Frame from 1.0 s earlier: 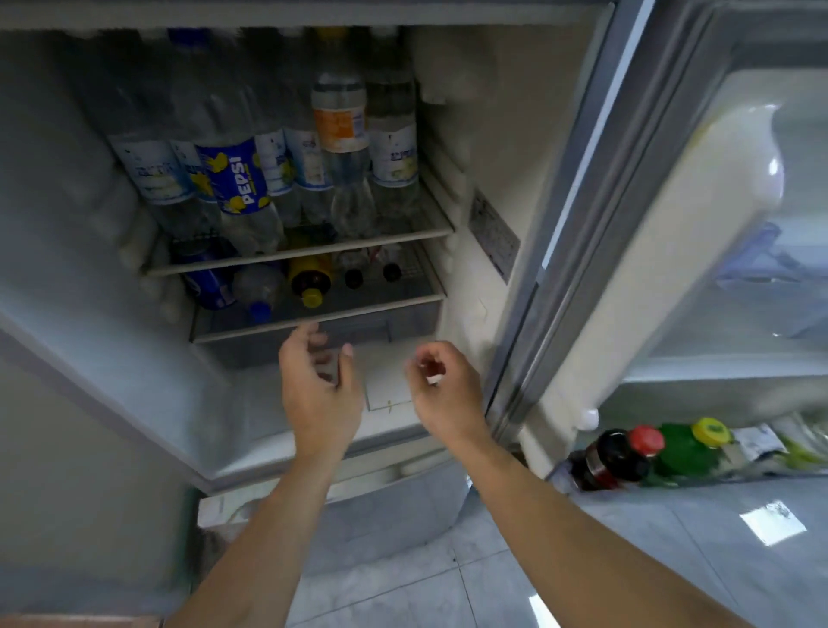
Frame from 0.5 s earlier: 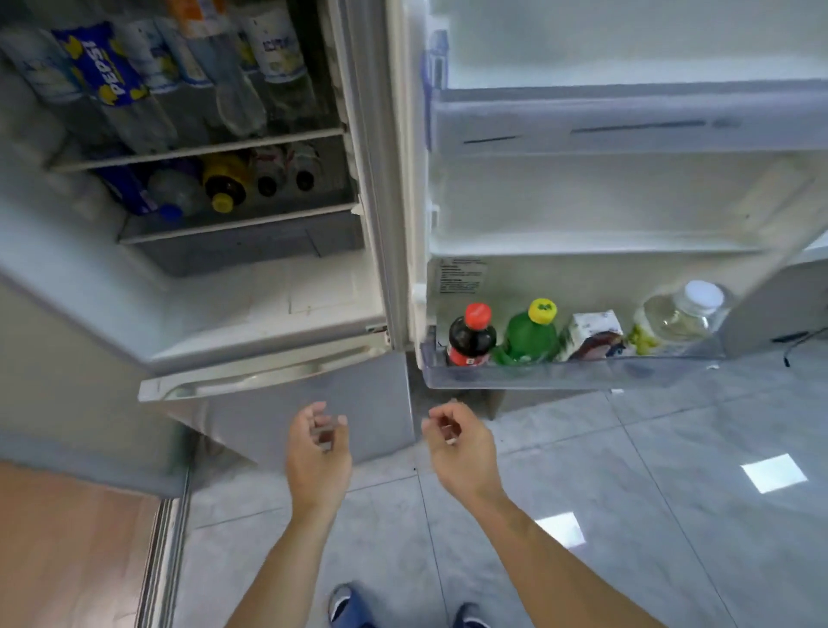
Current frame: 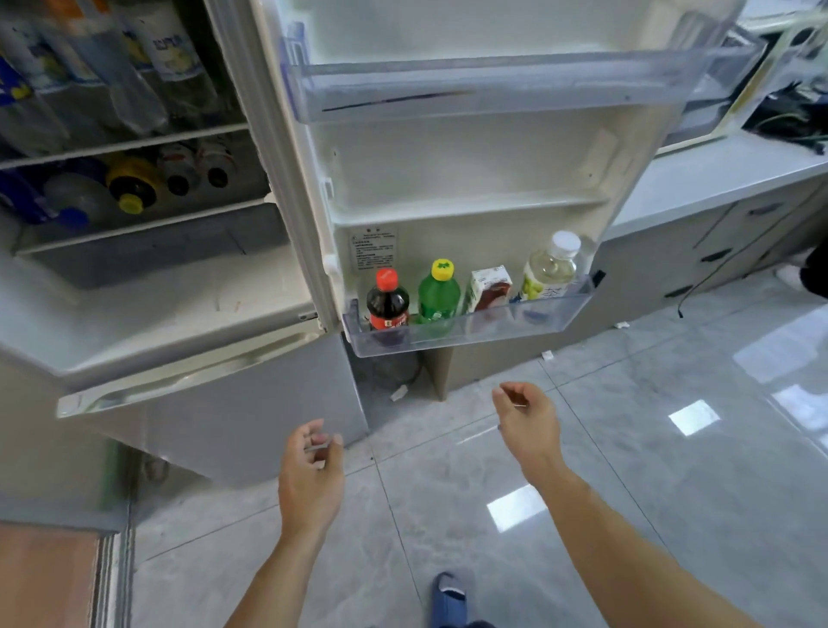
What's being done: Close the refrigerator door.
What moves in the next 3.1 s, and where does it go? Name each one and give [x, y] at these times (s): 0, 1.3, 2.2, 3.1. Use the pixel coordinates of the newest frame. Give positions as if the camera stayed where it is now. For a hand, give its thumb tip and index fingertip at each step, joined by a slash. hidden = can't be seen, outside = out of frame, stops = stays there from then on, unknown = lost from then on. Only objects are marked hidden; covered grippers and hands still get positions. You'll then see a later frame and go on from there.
gray upper refrigerator door: [485, 142] [488, 162] [133, 331] [94, 188]
left hand: [335, 435]/[322, 424] [530, 415]/[527, 394] outside outside
right hand: [497, 391]/[498, 393] [721, 220]/[694, 229] outside/[217, 588] [54, 304]/[76, 237]

